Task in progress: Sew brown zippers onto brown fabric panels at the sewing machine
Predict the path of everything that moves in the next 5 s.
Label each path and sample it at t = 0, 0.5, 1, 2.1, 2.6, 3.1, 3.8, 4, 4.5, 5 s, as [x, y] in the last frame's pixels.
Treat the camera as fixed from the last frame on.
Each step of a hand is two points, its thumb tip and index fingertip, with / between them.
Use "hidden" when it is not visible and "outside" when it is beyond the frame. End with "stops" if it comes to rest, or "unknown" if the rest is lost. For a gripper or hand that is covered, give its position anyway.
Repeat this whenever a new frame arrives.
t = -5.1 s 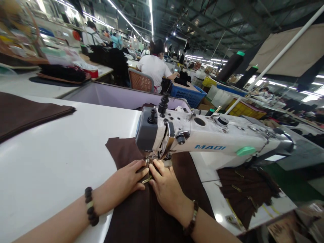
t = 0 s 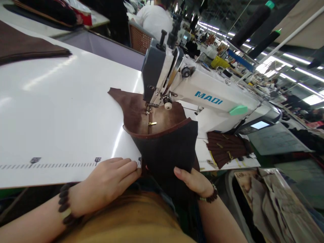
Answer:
brown fabric panel with zipper: [158, 140] [157, 140] [150, 151] [148, 148] [147, 146] [147, 145] [147, 138] [148, 138] [148, 142] [148, 142]
left hand: [136, 173]/[138, 176] [145, 175]/[142, 182] [117, 128]/[123, 127] [139, 156]/[145, 133] [139, 157]/[145, 134] [138, 154]/[146, 132] [141, 140]/[147, 123] [142, 138]/[147, 121] [141, 166]/[146, 148] [140, 169]/[145, 156]
right hand: [175, 167]/[163, 162] [171, 174]/[158, 162] [159, 236]/[139, 182] [152, 135]/[147, 127] [152, 136]/[147, 127] [152, 134]/[148, 125] [152, 124]/[148, 114] [152, 122]/[149, 112] [150, 147]/[148, 132] [151, 146]/[148, 132]

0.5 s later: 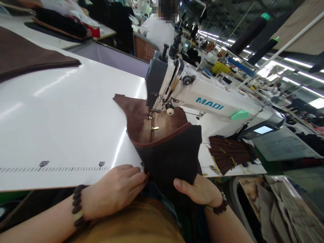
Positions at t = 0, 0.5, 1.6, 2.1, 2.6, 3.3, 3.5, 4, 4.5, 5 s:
brown fabric panel with zipper: [159, 145] [153, 156] [150, 152] [149, 151] [150, 150] [149, 143] [150, 143] stops
left hand: [147, 179]/[144, 188] [122, 133]/[127, 132] [141, 160]/[148, 138] [141, 161]/[148, 138] [141, 158]/[148, 136] [143, 145]/[150, 127] [144, 142]/[150, 125] [143, 170]/[148, 153] [143, 174]/[147, 160] [145, 171]/[148, 159]
right hand: [173, 180]/[161, 167] outside/[141, 187] [154, 140]/[150, 131] [154, 140]/[150, 131] [154, 138]/[151, 129] [154, 129]/[151, 119] [155, 126]/[152, 116] [152, 151]/[150, 136] stops

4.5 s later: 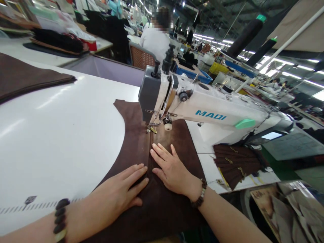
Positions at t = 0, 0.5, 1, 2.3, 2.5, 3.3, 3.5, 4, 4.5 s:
brown fabric panel with zipper: [150, 164] [151, 162] [151, 154] [152, 137] stops
left hand: [143, 199]/[148, 181] [145, 195]/[148, 180] [147, 178]/[150, 166] [146, 149]/[150, 142] [147, 148]/[147, 142] [147, 154]/[150, 138] [149, 150]/[148, 137] [149, 148]/[150, 136] [148, 149]/[143, 139]
right hand: [153, 169]/[150, 152] [153, 167]/[150, 150] [152, 155]/[150, 140] [152, 139]/[153, 137] [153, 139]/[150, 132] [154, 138]/[152, 136] [156, 136]/[154, 140] [156, 134]/[152, 137] [156, 135]/[151, 137]

